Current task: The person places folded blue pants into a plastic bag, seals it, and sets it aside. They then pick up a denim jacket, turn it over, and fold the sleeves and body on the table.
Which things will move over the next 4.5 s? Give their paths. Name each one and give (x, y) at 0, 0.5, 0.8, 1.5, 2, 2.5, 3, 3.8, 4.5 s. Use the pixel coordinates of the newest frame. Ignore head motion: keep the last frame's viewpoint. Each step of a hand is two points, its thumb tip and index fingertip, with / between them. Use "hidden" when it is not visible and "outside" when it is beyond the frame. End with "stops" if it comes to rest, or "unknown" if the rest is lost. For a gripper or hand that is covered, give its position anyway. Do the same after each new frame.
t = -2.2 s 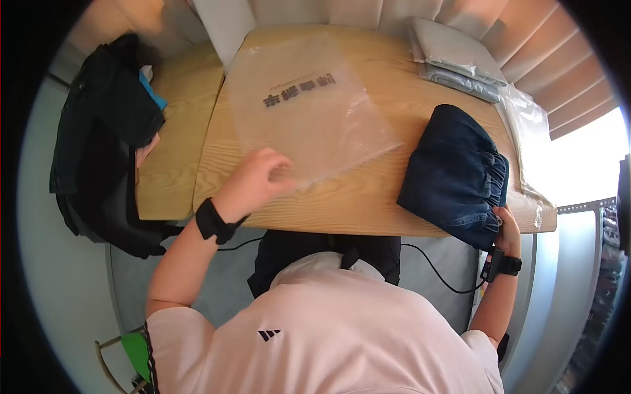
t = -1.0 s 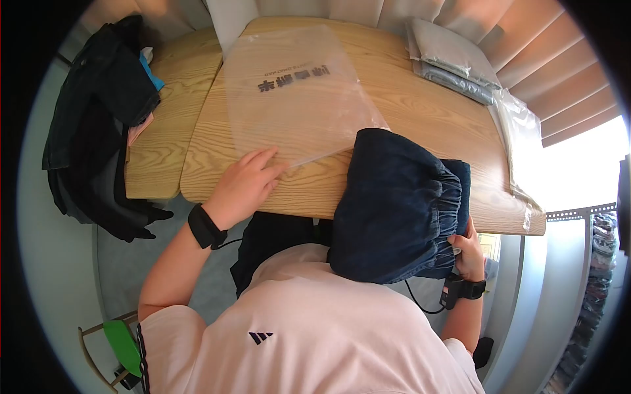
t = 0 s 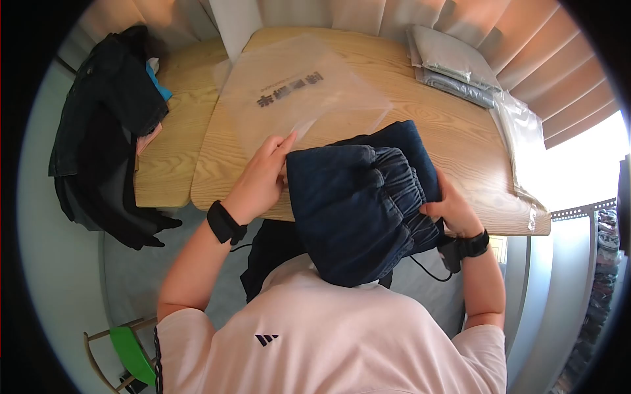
folded blue denim pants: (360, 204) (354, 201) (353, 197) (350, 196) (345, 194) (347, 195) (338, 192) (343, 204) (343, 196)
clear plastic zip bag with printed lettering: (296, 101) (284, 95) (286, 89) (283, 92) (269, 99) (271, 93) (269, 82) (289, 89) (284, 95)
left hand: (280, 176)/(301, 135) (275, 174)/(307, 136) (272, 177)/(305, 143) (270, 165)/(277, 151) (272, 204)/(280, 198) (320, 142)/(334, 139) (351, 112)/(365, 112) (353, 144)/(374, 136) (320, 161)/(320, 157)
right hand: (421, 209)/(420, 169) (392, 174)/(397, 121) (380, 168)/(370, 121) (345, 180)/(323, 147) (348, 162)/(336, 125) (376, 154)/(385, 144) (371, 173)/(378, 142) (366, 143)/(376, 146) (363, 140)/(380, 137)

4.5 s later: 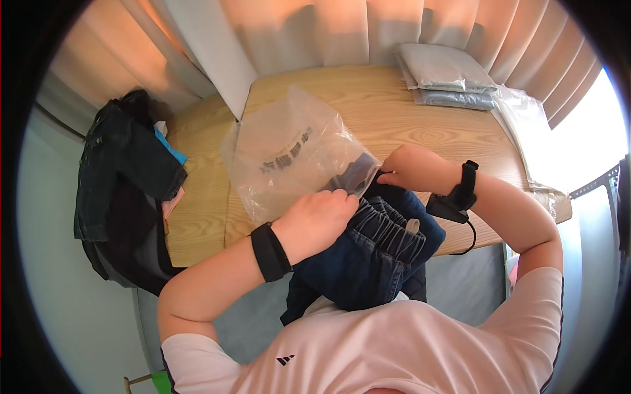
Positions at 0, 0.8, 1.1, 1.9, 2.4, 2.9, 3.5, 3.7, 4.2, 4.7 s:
folded blue denim pants: (367, 239) (342, 236) (343, 240) (316, 232) (297, 221) (291, 219) (293, 219) (288, 216) (284, 209) (279, 204)
clear plastic zip bag with printed lettering: (296, 158) (300, 162) (300, 162) (276, 158) (250, 164) (267, 143) (262, 144) (266, 142) (279, 138) (275, 141)
left hand: (340, 215)/(340, 211) (272, 247)/(265, 237) (271, 245)/(271, 250) (257, 240)/(259, 250) (289, 288)/(268, 272) (279, 284)/(273, 248) (303, 268)/(303, 222) (292, 261)/(287, 217) (271, 243)/(274, 209) (272, 257)/(269, 214)
right hand: (376, 184)/(392, 176) (380, 217)/(378, 197) (392, 296)/(370, 279) (355, 256)/(344, 235) (326, 267)/(300, 251) (348, 168)/(347, 167) (334, 162)/(335, 166) (338, 168)/(340, 169) (348, 192)/(352, 193) (297, 233)/(291, 193)

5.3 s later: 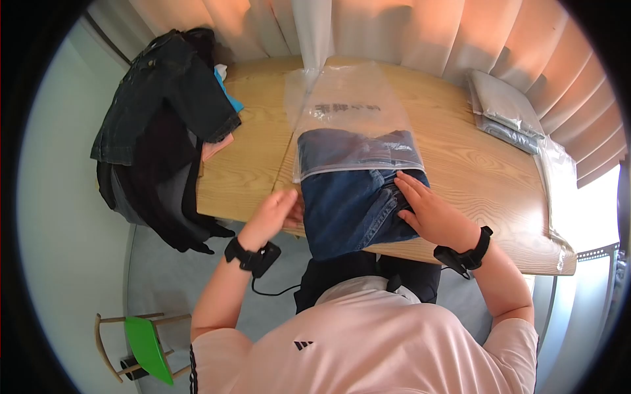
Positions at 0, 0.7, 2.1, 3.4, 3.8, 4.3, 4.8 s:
folded blue denim pants: (357, 189) (356, 173) (344, 172) (342, 152) (350, 148) (344, 150) (336, 133)
clear plastic zip bag with printed lettering: (350, 120) (336, 124) (331, 122) (345, 111) (356, 117) (352, 119) (323, 105)
left hand: (293, 189)/(299, 206) (296, 186)/(294, 200) (330, 195)/(342, 168) (343, 179)/(349, 152) (284, 151)/(285, 146) (286, 142)/(288, 152) (287, 155)/(283, 167)
right hand: (401, 215)/(397, 181) (377, 207)/(351, 178) (399, 155)/(402, 160) (400, 163)/(396, 161) (374, 220)/(372, 202) (317, 181)/(303, 192) (346, 164)/(336, 163)

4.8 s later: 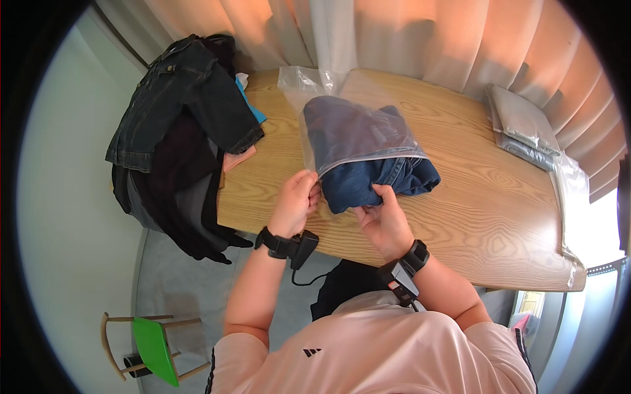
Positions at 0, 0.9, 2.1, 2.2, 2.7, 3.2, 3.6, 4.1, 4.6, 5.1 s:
folded blue denim pants: (365, 153) (352, 159) (345, 151) (345, 150) (332, 156) (317, 147) (328, 142) (369, 186) (375, 180) (418, 120)
clear plastic zip bag with printed lettering: (353, 123) (336, 131) (332, 130) (333, 130) (331, 132) (325, 121) (335, 132) (369, 172) (377, 162) (410, 58)
left hand: (315, 174)/(312, 186) (311, 195)/(310, 206) (280, 192)/(282, 205) (283, 199)/(290, 212) (354, 195)/(363, 201) (330, 183)/(334, 185) (341, 175)/(346, 175) (299, 244)/(292, 243) (295, 209)/(285, 215) outside
right hand: (375, 185)/(364, 183) (354, 213)/(330, 197) (413, 154)/(412, 151) (409, 150)/(405, 154) (383, 163)/(380, 177) (363, 168)/(366, 178) (376, 199)/(375, 209) (432, 244)/(438, 243) (439, 216)/(445, 225) unknown

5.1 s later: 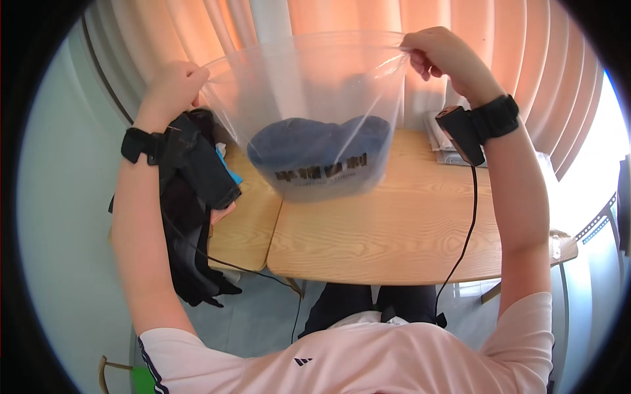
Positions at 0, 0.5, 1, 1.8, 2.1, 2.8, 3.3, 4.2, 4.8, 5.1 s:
folded blue denim pants: (320, 153) (352, 143) (361, 193) (360, 193) (360, 210) (360, 208) (360, 208) (370, 224) stops
clear plastic zip bag with printed lettering: (314, 116) (349, 104) (366, 217) (364, 216) (364, 238) (362, 233) (359, 233) (371, 226) stops
left hand: (203, 75)/(194, 94) (254, 48)/(244, 62) (300, 273)/(291, 274) (322, 233)/(322, 243) (305, 272)/(307, 274) (313, 265)/(322, 258) (298, 252)/(305, 253) (302, 243)/(309, 260) (308, 245)/(312, 262) (339, 239)/(327, 211)
right hand: (402, 41)/(423, 62) (429, 35)/(433, 55) (426, 270)/(434, 270) (408, 223)/(408, 228) (431, 250)/(427, 245) (424, 255)/(410, 243) (420, 255)/(405, 246) (442, 227)/(434, 240) (383, 261)/(375, 249) (378, 251)/(370, 232)

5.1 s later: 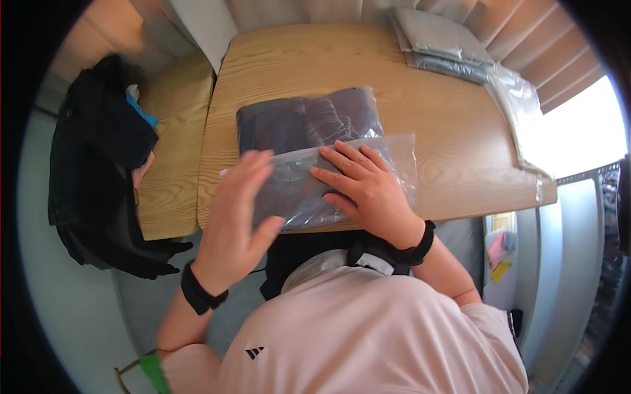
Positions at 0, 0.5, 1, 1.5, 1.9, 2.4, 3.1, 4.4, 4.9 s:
folded blue denim pants: (315, 156) (314, 147) (312, 149) (306, 155) (304, 151) (304, 156) (312, 154) (323, 175) (296, 129)
clear plastic zip bag with printed lettering: (320, 160) (316, 150) (314, 152) (310, 161) (309, 159) (307, 162) (312, 163) (329, 175) (296, 124)
left hand: (269, 206)/(242, 164) (308, 216)/(309, 163) (304, 211)/(309, 163) (207, 186)/(216, 185) (233, 172)/(236, 184) (227, 169)/(233, 177) (209, 167)/(216, 172) (250, 221)/(251, 200) (139, 97)/(175, 62)
right hand: (334, 201)/(318, 175) (335, 192)/(325, 157) (341, 186)/(327, 155) (420, 161)/(419, 140) (255, 170)/(247, 156) (233, 168)/(238, 161) (406, 138)/(402, 135) (413, 209)/(425, 171) (408, 119)/(398, 73)

